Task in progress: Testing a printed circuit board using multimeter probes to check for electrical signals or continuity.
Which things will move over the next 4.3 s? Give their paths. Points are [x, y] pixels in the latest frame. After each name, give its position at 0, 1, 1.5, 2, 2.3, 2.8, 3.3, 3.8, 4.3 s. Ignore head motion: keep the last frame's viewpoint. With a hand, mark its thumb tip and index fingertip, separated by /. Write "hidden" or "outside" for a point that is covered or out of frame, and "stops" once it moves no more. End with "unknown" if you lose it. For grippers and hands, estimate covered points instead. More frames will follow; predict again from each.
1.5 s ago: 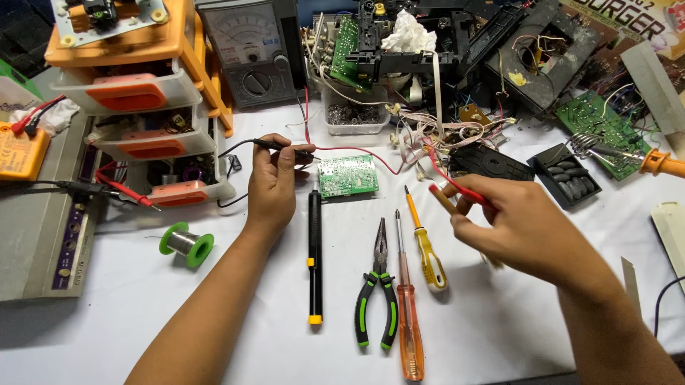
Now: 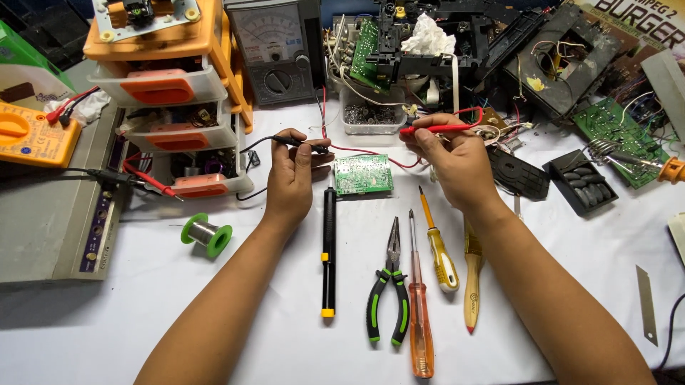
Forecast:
black multimeter probe: [303, 144] [312, 148] [312, 147] [312, 148] [314, 146] [320, 148] [318, 148] [310, 147] [311, 148]
red multimeter probe: [430, 128] [422, 155] [422, 154] [419, 156] [422, 156] [421, 158] [419, 158] [419, 150] [420, 150]
left hand: [305, 145]/[306, 141] [317, 148]/[319, 146] [320, 147]/[321, 147] stops
right hand: [418, 133]/[414, 124] [409, 156]/[403, 158] [413, 153]/[406, 155] [407, 158]/[400, 161] [404, 160]/[401, 159] [401, 161]/[398, 162] [402, 159]/[398, 159] [402, 153]/[397, 152] [405, 152]/[399, 153]

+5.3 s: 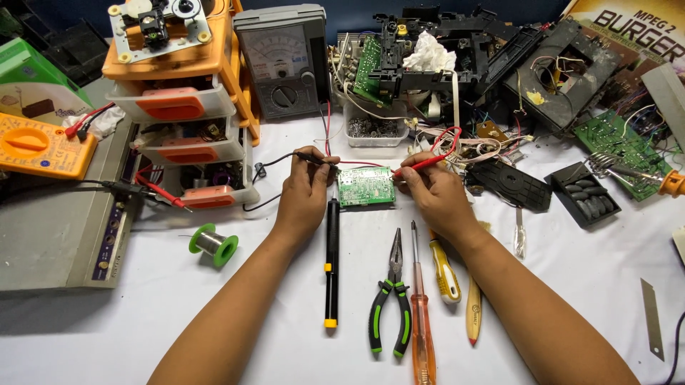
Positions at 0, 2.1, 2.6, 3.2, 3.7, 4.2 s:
black multimeter probe: [317, 160] [304, 195] [304, 195] [304, 195] [293, 181] [311, 149]
red multimeter probe: [421, 165] [421, 195] [421, 195] [421, 195] [415, 177] [427, 154]
right hand: [401, 167]/[396, 168] [651, 266]/[646, 264] unknown

